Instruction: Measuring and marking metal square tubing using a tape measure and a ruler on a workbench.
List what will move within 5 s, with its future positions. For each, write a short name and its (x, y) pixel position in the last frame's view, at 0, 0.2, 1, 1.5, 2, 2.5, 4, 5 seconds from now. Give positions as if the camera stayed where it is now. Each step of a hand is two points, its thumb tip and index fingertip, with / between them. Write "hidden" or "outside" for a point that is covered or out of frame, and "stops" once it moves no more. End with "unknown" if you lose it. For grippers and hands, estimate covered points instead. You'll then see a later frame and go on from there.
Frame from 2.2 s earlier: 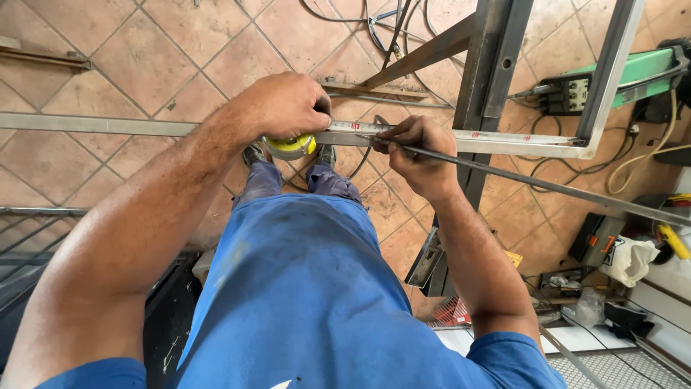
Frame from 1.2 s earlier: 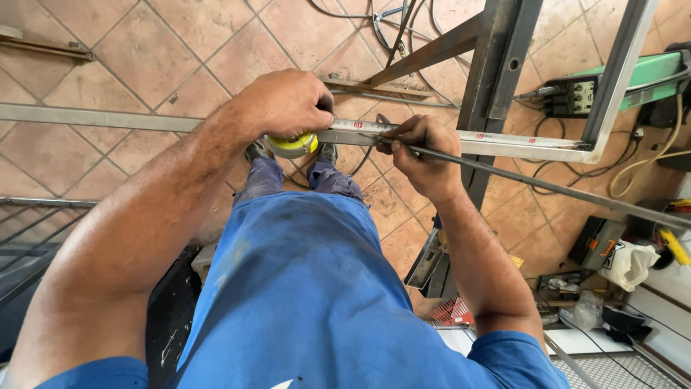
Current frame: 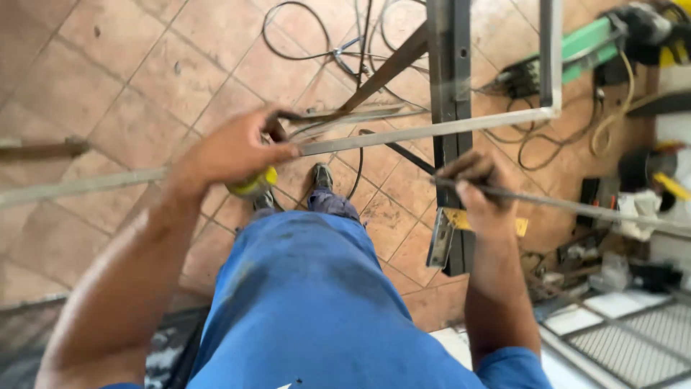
yellow tape measure: (253, 182) (284, 224) (355, 242) (358, 240) (366, 239) (368, 248) (467, 78) (467, 78)
long pointed metal scribing rod: (567, 205) (533, 294) (529, 147) (508, 137) (512, 145) (514, 149) (631, 276) (478, 206)
yellow try square ruler: (464, 223) (464, 223) (464, 223) (464, 223) (464, 223) (464, 223) (477, 216) (328, 113)
left hand: (296, 159)/(300, 121) (331, 201)/(336, 181) (373, 255)/(371, 237) (375, 248)/(369, 238) (382, 248)/(376, 238) (382, 261)/(376, 239) (417, 226)/(424, 227) (331, 172)/(337, 148)
right hand: (453, 181)/(460, 186) (441, 245)/(441, 249) (386, 148)/(382, 138) (382, 141)/(386, 136) (384, 147)/(389, 141) (380, 145)/(385, 139) (562, 200)/(571, 204) (363, 145)/(372, 149)

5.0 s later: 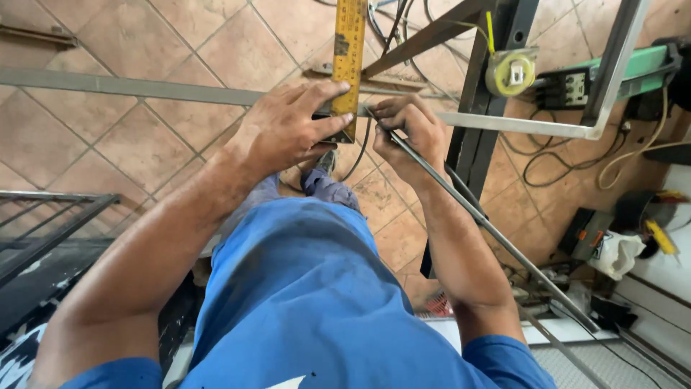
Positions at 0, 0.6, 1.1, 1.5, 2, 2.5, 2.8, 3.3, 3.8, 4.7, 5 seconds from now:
yellow tape measure: (512, 73) (512, 73) (512, 73) (512, 73) (512, 73) (512, 73) (512, 73) (512, 73) (512, 73) (521, 84) (454, 218)
long pointed metal scribing rod: (486, 224) (480, 230) (477, 228) (476, 228) (448, 238) (455, 235) (435, 236) (521, 311) (609, 375) (576, 324) (546, 301)
yellow try square ruler: (347, 70) (347, 69) (351, 69) (352, 68) (353, 67) (353, 66) (353, 65) (366, 84) (470, 230) (463, 232) (463, 232)
left hand: (333, 142)/(346, 116) (331, 142)/(346, 118) (335, 142)/(349, 118) (334, 142)/(348, 118) (337, 143)/(348, 120) (335, 143)/(348, 121) (331, 147)/(351, 115) (355, 149)/(359, 133) (439, 219)/(436, 208) (514, 113)/(549, 59) (441, 242)/(506, 180)
right hand: (377, 120)/(386, 127) (376, 119)/(384, 126) (376, 119)/(383, 128) (379, 116)/(386, 127) (374, 126)/(381, 132) (374, 120)/(379, 127) (371, 126)/(379, 135) (433, 201)/(439, 202) (594, 263)/(604, 282) (575, 230)/(557, 218) (474, 215)/(482, 188)

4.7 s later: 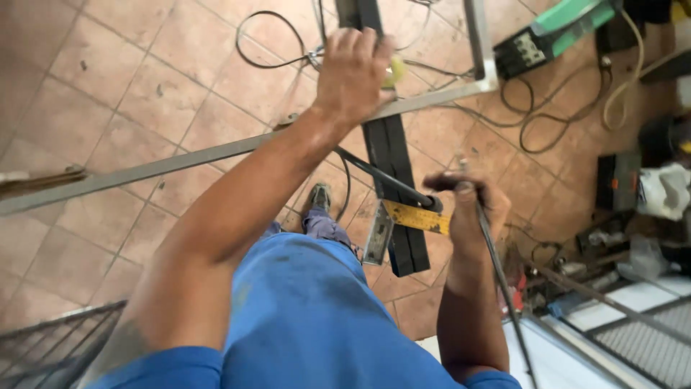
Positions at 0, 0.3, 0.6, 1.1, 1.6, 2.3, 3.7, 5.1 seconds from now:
yellow tape measure: (389, 72) (351, 211) (223, 249) outside outside outside outside outside
long pointed metal scribing rod: (500, 276) (461, 262) (346, 309) outside (155, 307) (162, 268) (168, 273) (154, 278)
left hand: (393, 99)/(389, 45) (348, 237)/(359, 160) (230, 272)/(234, 196) outside/(1, 283) outside/(9, 232) outside/(1, 233) outside outside
right hand: (460, 183)/(448, 178) (369, 202)/(371, 175) (244, 246)/(252, 230) (234, 261)/(252, 242) (120, 238)/(137, 212) (127, 216)/(140, 195) (149, 196)/(153, 193) (136, 202)/(146, 196)

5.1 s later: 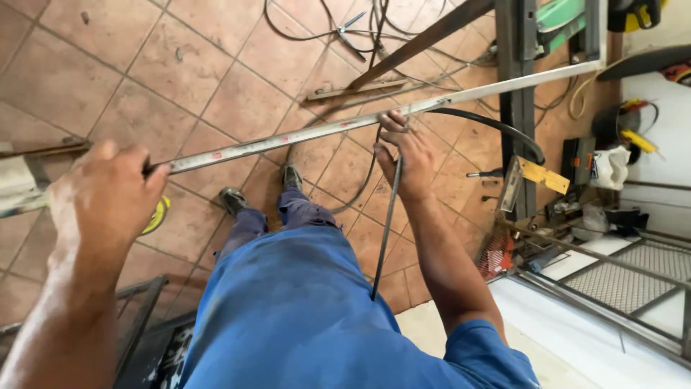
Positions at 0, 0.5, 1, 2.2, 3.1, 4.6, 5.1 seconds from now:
long pointed metal scribing rod: (391, 211) (392, 207) (394, 208) (372, 121) (359, 139) (388, 147) (383, 113)
left hand: (166, 167)/(142, 172) (166, 167)/(144, 168) (170, 165)/(143, 169) (170, 166)/(153, 156) (165, 164)/(153, 160) (172, 167)/(154, 154) (176, 162)/(156, 161)
right hand: (376, 142)/(380, 138) (379, 140)/(381, 137) (380, 140)/(383, 135) (240, 151)/(253, 155) (237, 160)/(237, 149) (236, 158)/(241, 158) (240, 136)/(247, 136)

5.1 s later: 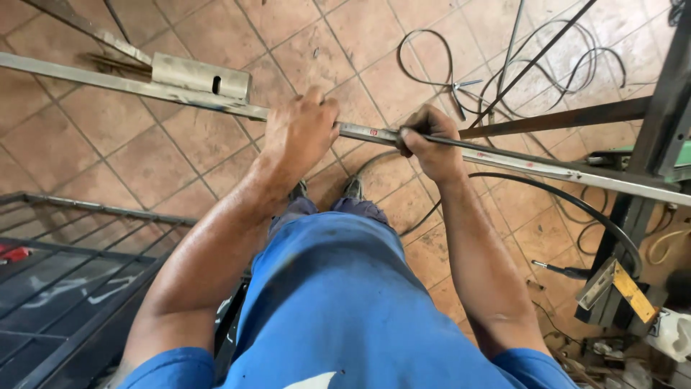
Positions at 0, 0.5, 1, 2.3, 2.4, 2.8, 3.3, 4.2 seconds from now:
yellow tape measure: hidden (272, 228) (273, 221) (286, 165) stops
long pointed metal scribing rod: (540, 161) (519, 252) (511, 258) (529, 204) (530, 204) (518, 215) stops
left hand: (341, 127)/(329, 120) (306, 219)/(305, 215) (293, 196)/(295, 199) (341, 180)/(369, 134) (345, 181)/(371, 135) (286, 168)/(288, 118) (290, 175)/(291, 122) (291, 176)/(291, 121)
right hand: (401, 130)/(407, 132) (402, 195)/(407, 194) (432, 152)/(443, 155) (469, 109)/(473, 112) (469, 108)/(474, 113) (461, 109)/(470, 115) (465, 110)/(470, 110) (460, 112)/(465, 112)

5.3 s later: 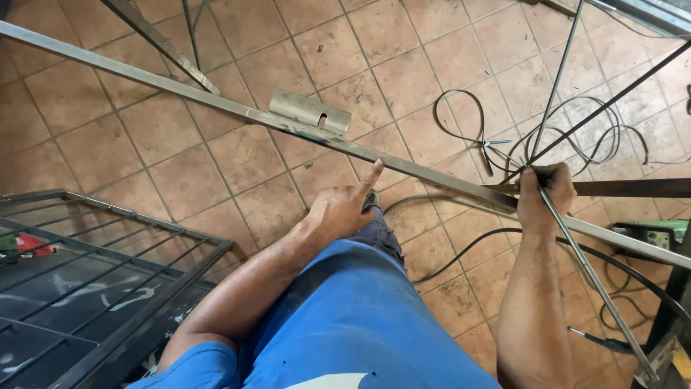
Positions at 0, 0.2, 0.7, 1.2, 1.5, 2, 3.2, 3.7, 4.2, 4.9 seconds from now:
yellow tape measure: hidden hidden hidden (355, 242) (373, 286) (328, 269) outside outside outside outside
long pointed metal scribing rod: (591, 274) (590, 274) (570, 240) (583, 221) (577, 226) (520, 219) (102, 58) (19, 115) outside outside
left hand: (368, 213)/(381, 160) (368, 213)/(380, 159) (368, 217)/(379, 161) (376, 225)/(383, 165) (393, 264)/(385, 244) (320, 236)/(336, 236) outside outside outside outside
right hand: (532, 171)/(540, 178) (531, 170)/(540, 176) (523, 172)/(533, 172) (521, 167)/(522, 176) (516, 171)/(516, 172) (455, 180)/(455, 182) (26, 24)/(28, 33) (6, 29)/(42, 44) outside outside

